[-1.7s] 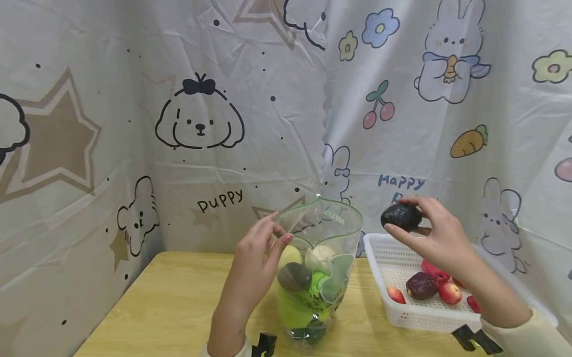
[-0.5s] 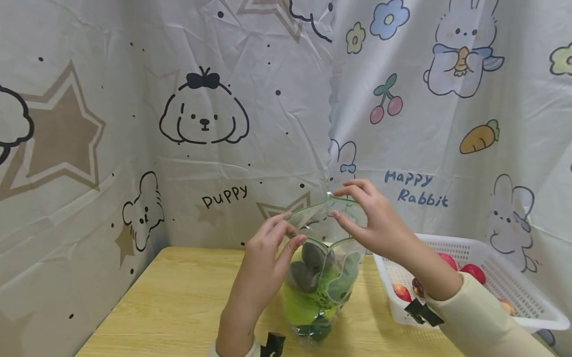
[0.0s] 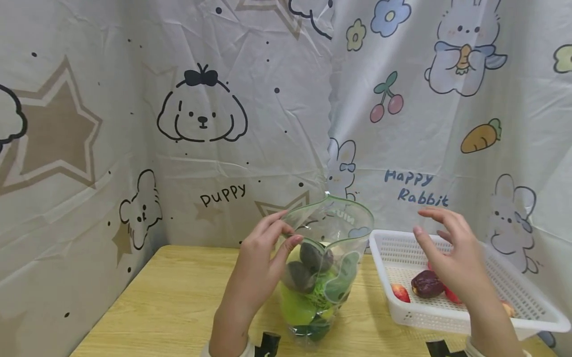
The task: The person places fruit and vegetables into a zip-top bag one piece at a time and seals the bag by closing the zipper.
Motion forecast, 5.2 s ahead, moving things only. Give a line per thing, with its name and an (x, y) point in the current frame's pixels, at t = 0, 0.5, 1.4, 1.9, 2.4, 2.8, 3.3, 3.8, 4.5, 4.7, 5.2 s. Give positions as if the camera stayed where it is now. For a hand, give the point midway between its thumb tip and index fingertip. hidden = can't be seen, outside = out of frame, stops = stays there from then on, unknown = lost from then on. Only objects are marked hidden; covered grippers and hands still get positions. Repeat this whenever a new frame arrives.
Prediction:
clear zip-top bag with green zipper: (319, 268) (325, 264) (326, 267) (327, 266) (325, 266) (323, 265) (326, 265) (336, 266) (342, 268) stops
wrinkled dark purple fruit: (427, 285) (427, 285) (427, 285) (427, 285) (430, 277) (433, 288) (432, 283) (434, 286) (431, 288) (433, 282) (432, 228)
left hand: (294, 239) (293, 237) (291, 238) (292, 238) (290, 238) (287, 238) (291, 239) (316, 247) (322, 249) stops
right hand: (403, 220) (394, 257) (386, 285) (388, 283) (423, 272) (416, 277) (416, 280) (416, 283) (411, 284) (412, 274) (415, 225)

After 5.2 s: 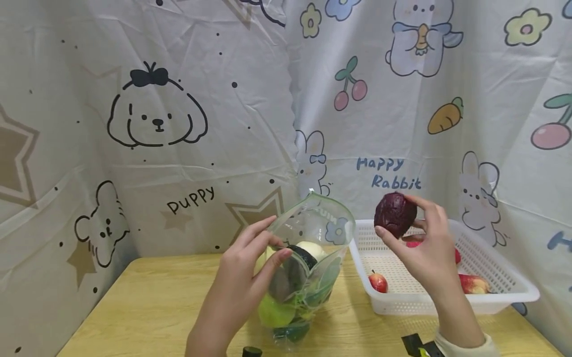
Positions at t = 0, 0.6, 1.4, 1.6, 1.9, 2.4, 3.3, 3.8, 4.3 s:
wrinkled dark purple fruit: (395, 214) (355, 220) (324, 242) (332, 246) stops
round deep red fruit: (457, 255) (457, 255) (457, 255) (457, 255) (457, 255) (457, 255) (457, 255) (447, 245) (440, 238)
left hand: (282, 251) (287, 255) (289, 257) (287, 256) (286, 255) (285, 255) (284, 258) (277, 261) (276, 261)
right hand: (382, 213) (350, 230) (333, 232) (333, 231) (335, 230) (369, 215) unknown

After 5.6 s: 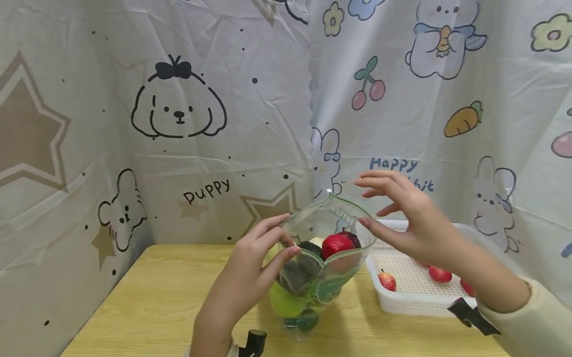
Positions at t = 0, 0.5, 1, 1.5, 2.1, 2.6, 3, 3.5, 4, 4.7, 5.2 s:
red-yellow apple with stem: (387, 281) (387, 281) (387, 281) (389, 278) (393, 255) (404, 223) (371, 206) (326, 214) (307, 226) stops
left hand: (291, 251) (297, 250) (296, 251) (292, 251) (286, 250) (288, 250) (294, 243) (278, 220) (275, 217) (282, 221) (285, 222)
right hand: (351, 204) (416, 210) (387, 271) (374, 282) (378, 257) (391, 222) (362, 208) (314, 214) (328, 209) (431, 226) (448, 276)

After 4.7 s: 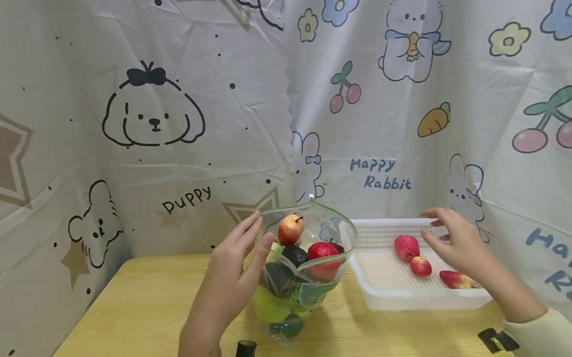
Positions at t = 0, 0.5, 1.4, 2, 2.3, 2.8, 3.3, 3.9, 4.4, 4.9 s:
clear zip-top bag with green zipper: (299, 270) (305, 268) (303, 268) (299, 268) (299, 267) (296, 264) (288, 265) stops
red and cream wax apple: (457, 281) (451, 277) (435, 274) (431, 256) (420, 243) (380, 211) (337, 201) (300, 236) (273, 241) (273, 241)
right hand: (408, 223) (427, 270) (417, 274) (410, 255) (400, 241) (366, 213) (325, 205) (307, 204) (340, 206) (384, 249)

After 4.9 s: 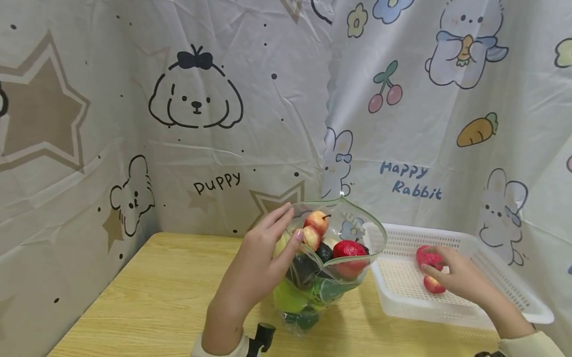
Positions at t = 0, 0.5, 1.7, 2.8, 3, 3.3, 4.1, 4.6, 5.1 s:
small red-yellow peach: (434, 284) (428, 283) (388, 202) (333, 232) stops
pink oval fruit: (429, 258) (429, 258) (429, 258) (429, 258) (429, 258) (429, 258) (422, 263) (399, 216) (341, 200)
right hand: (410, 257) (410, 281) (378, 203) (369, 205) (384, 207) (394, 211) (399, 258) (381, 217) (326, 202)

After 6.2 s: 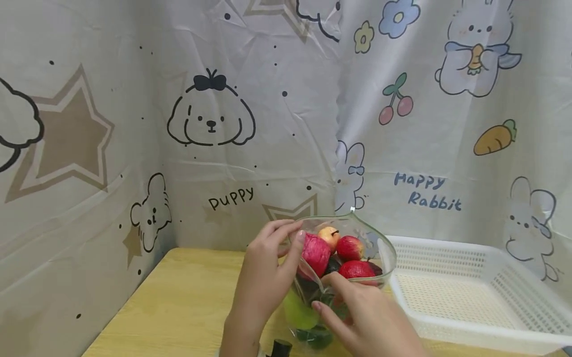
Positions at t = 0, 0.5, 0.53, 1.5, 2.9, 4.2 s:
clear zip-top bag with green zipper: (334, 279) (342, 276) (342, 277) (340, 298) (355, 288) (347, 297)
dark avocado: (332, 266) hidden hidden hidden (400, 316) (388, 316)
wrinkled dark purple fruit: (375, 270) (356, 267) (355, 267) (321, 262) (361, 257) (353, 263)
round deep red fruit: (357, 273) (362, 243) (363, 243) (364, 271) (391, 264) (381, 272)
red-yellow apple with stem: (328, 238) (322, 236) (320, 238) (322, 331) (325, 305) (323, 310)
small red-yellow peach: (349, 249) (341, 235) (339, 234) (327, 300) (303, 269) (302, 276)
pink oval fruit: (314, 256) (335, 264) (336, 266) (376, 314) (347, 268) (344, 276)
left hand: (300, 228) (312, 238) (316, 240) (307, 285) (276, 238) (276, 241)
right hand: (307, 295) (352, 264) (357, 262) (373, 265) (421, 235) (395, 238)

